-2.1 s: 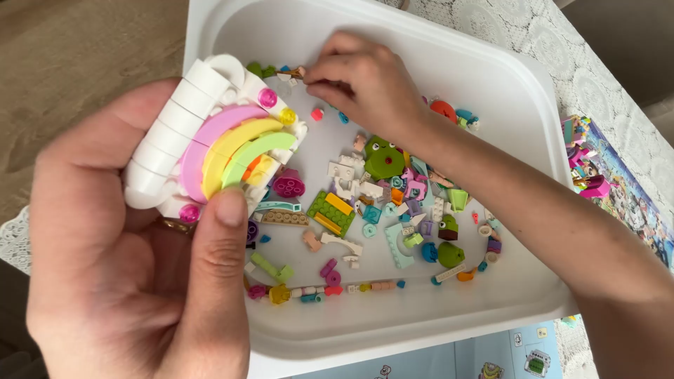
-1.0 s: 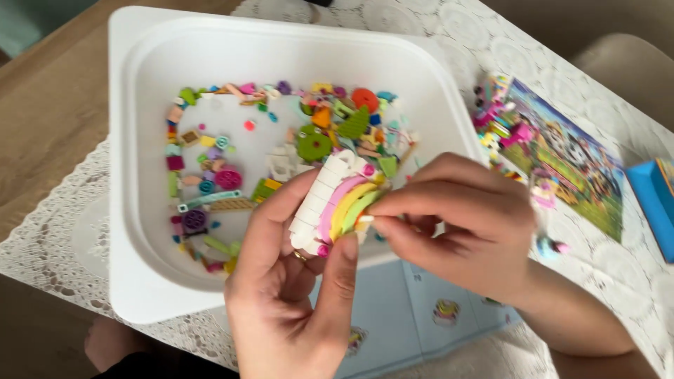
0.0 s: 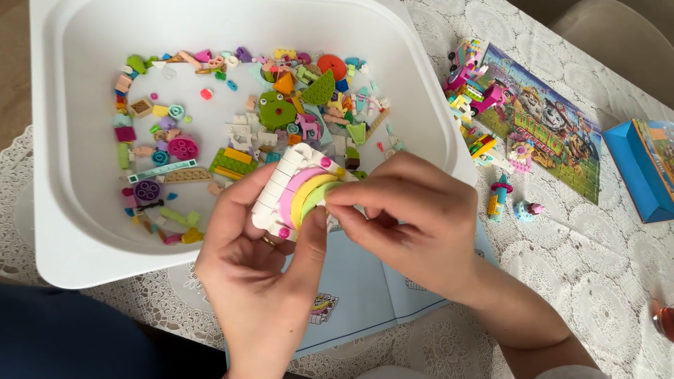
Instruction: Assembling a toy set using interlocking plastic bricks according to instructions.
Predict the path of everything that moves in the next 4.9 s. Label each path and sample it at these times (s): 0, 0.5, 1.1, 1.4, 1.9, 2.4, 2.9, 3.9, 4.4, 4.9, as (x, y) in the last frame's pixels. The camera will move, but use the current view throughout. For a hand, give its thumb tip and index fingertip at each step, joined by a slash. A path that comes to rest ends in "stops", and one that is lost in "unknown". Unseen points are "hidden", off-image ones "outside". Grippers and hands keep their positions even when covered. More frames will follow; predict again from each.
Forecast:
white brick assembly with rainbow arches: (300, 193) (303, 194) (309, 198) (302, 198) (302, 193) (308, 199) (312, 204) (310, 203) (69, 125) (117, 104)
tiny white brick: (329, 204) (326, 203) (331, 206) (328, 207) (324, 202) hidden hidden (334, 224) hidden hidden
left hand: (322, 217)/(280, 165) (322, 213)/(292, 166) (330, 219)/(292, 170) (327, 223)/(282, 174) (318, 219)/(277, 169) (320, 221)/(296, 172) (329, 228)/(308, 172) (328, 237)/(304, 173) (145, 168)/(136, 123) (109, 112)/(86, 70)
right hand: (341, 207)/(338, 190) (343, 202)/(338, 186) (345, 210)/(347, 194) (342, 210)/(350, 194) (339, 206)/(340, 191) (345, 218)/(343, 202) (340, 226)/(339, 212) (367, 225)/(370, 209) (370, 182)/(374, 169) (245, 163)/(189, 174)

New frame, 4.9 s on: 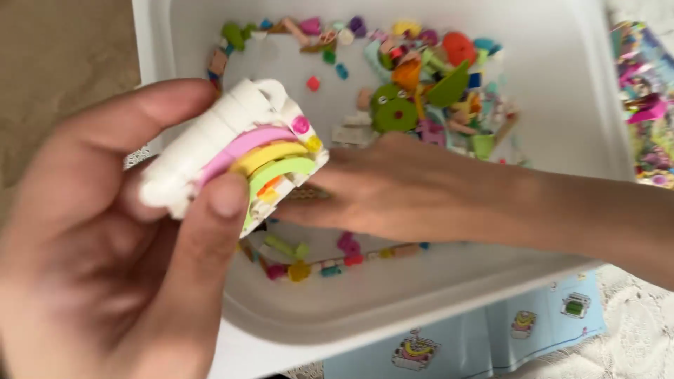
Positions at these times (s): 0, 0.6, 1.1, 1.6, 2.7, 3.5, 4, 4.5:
white brick assembly with rainbow arches: (237, 153) (253, 137) (342, 211) (475, 275) (496, 280) (525, 290) (552, 279) (459, 289)
tiny white brick: hidden hidden hidden (529, 286) (539, 297) hidden hidden hidden
left hand: (231, 173)/(195, 93) (258, 153)/(237, 110) (326, 244)/(295, 169) (482, 327)/(436, 239) (495, 326)/(472, 249) (512, 322)/(513, 240) (503, 311)/(508, 267) (444, 289)/(445, 262)
right hand: (343, 200)/(277, 208) (301, 244)/(287, 233) (350, 285)/(345, 274) (538, 293)/(556, 282) (549, 304)/(571, 237) (588, 296)/(554, 259) (584, 258)/(576, 249) (574, 278)/(568, 271)

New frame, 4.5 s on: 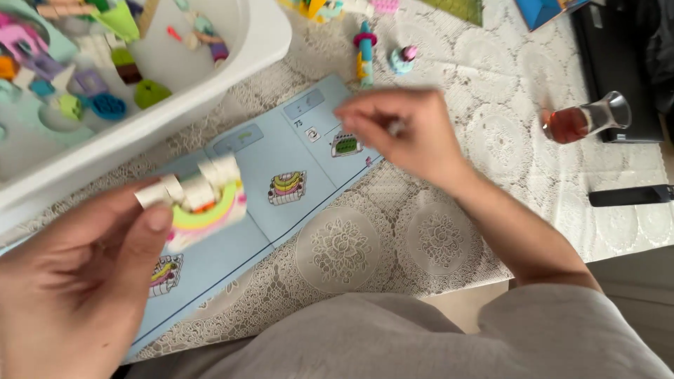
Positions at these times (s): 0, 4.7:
light blue instruction booklet: (247, 205) (234, 215)
right hand: (347, 123)/(340, 118) (353, 143)/(342, 105)

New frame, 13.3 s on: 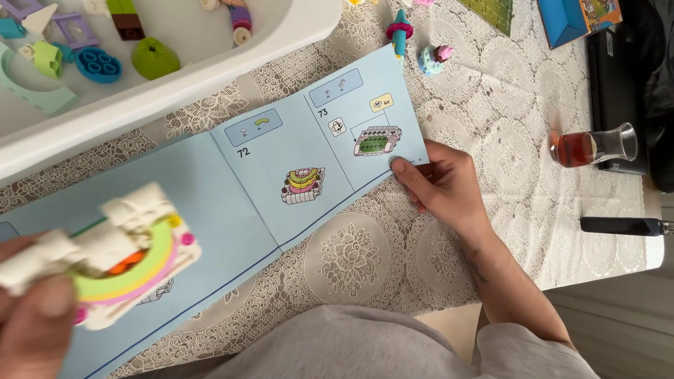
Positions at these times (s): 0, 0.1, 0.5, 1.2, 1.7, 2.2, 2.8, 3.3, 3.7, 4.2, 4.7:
white brick assembly with rainbow arches: hidden (133, 253) (178, 237) (273, 250) (262, 246) (243, 242) (240, 240) stops

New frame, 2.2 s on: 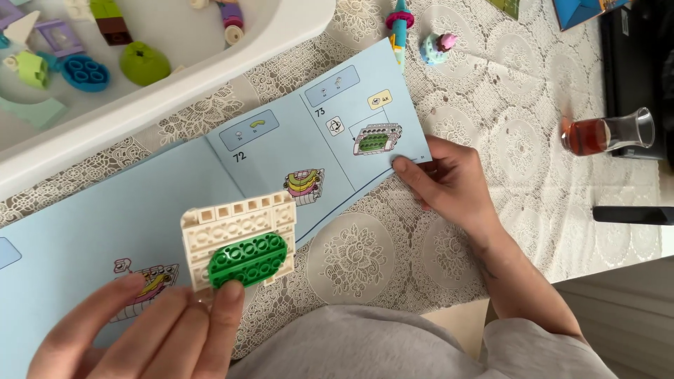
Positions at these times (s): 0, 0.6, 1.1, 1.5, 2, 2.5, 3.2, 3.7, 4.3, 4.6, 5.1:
white brick assembly with rainbow arches: (239, 244) (235, 243) (235, 242) (233, 242) (234, 241) (233, 238) (231, 237) (234, 232) (228, 226) stops
left hand: (217, 312)/(200, 327) (220, 305)/(212, 312) (215, 306)/(207, 311) (218, 311)/(208, 316) (216, 307)/(197, 313) (205, 309)/(224, 300) (196, 306)/(231, 290) (195, 294)/(229, 281) (198, 298)/(222, 279) stops

